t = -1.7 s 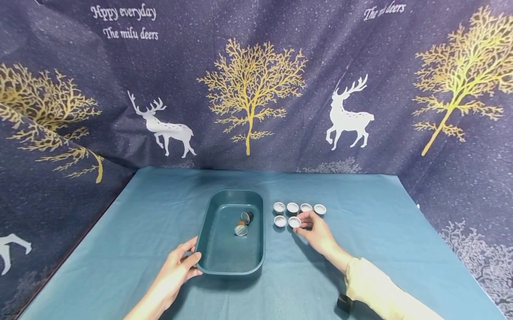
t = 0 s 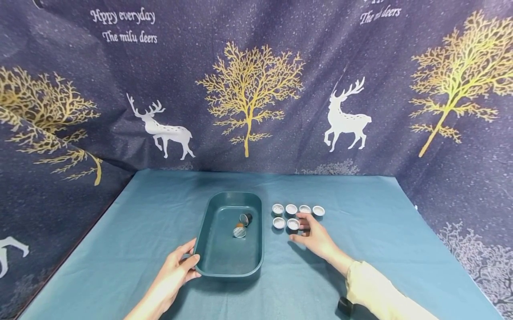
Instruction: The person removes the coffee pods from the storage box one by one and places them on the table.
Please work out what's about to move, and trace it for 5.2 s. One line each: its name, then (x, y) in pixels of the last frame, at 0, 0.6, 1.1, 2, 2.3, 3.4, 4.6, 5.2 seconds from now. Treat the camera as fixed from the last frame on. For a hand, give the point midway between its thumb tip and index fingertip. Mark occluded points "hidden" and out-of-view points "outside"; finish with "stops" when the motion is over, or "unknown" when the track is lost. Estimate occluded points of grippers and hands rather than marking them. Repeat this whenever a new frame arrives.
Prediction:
right hand: (292, 227) (293, 226) (295, 222) (287, 203) (283, 197) (260, 196) (232, 214) (235, 225)

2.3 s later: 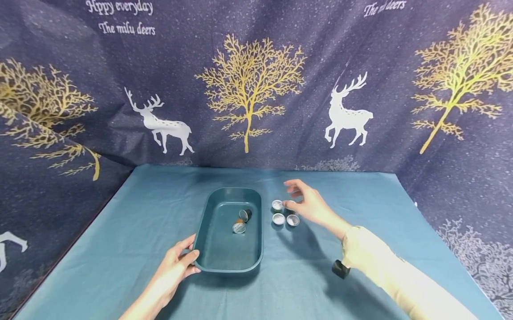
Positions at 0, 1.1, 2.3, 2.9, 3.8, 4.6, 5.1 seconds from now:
right hand: (283, 194) (260, 193) (232, 211) (235, 222) (235, 228) (230, 228) (229, 226)

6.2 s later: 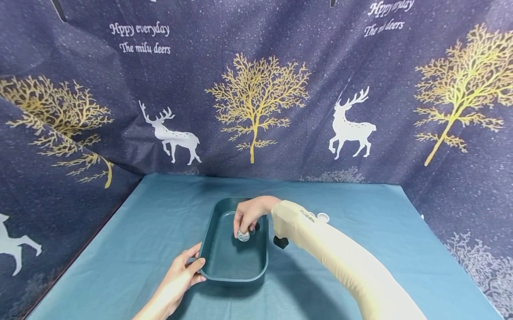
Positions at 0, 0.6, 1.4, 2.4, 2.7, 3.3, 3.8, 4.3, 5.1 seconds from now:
orange coffee pod with silver lid: (244, 235) (243, 232) (242, 226) (244, 215) (245, 217) (252, 212) (264, 214) (279, 211) (294, 215)
right hand: (238, 235) (237, 233) (235, 226) (239, 221) (240, 222) (249, 218) (259, 218) (274, 214) (292, 216)

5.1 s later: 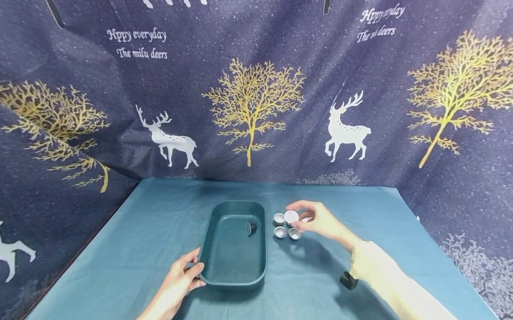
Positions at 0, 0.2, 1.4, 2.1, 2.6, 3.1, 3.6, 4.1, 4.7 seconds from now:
orange coffee pod with silver lid: (291, 217) (297, 217) (308, 227) (310, 234) stops
right hand: (289, 219) (295, 219) (306, 228) (309, 235) (309, 236) (309, 235) (310, 236) (310, 237) (309, 240)

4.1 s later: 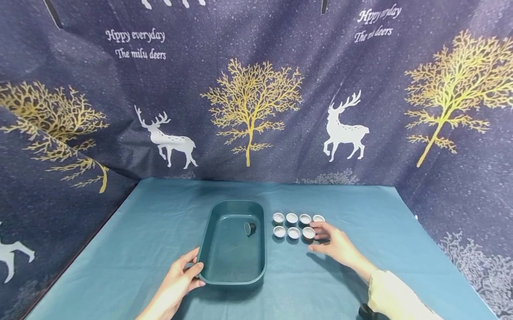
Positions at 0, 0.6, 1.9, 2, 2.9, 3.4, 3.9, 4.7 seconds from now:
right hand: (309, 237) (308, 240) (313, 229) (312, 225) (285, 198) (264, 197) (253, 202) (240, 220)

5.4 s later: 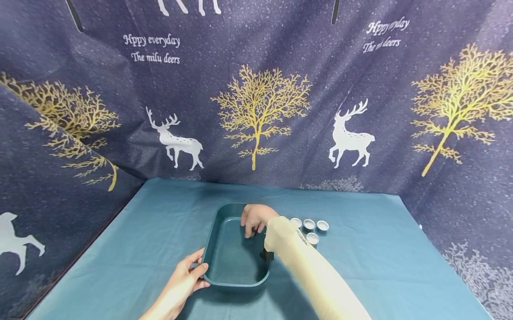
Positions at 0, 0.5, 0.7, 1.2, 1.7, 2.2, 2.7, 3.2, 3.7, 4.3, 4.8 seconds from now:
black coffee pod with silver lid: (252, 232) (252, 233) (253, 233) (242, 232) (238, 223) (235, 217) (238, 216) (255, 218) (266, 220) (290, 227) (309, 227)
right hand: (242, 232) (244, 236) (244, 237) (240, 234) (234, 227) (232, 222) (235, 220) (251, 220) (263, 223) (287, 229) (306, 230)

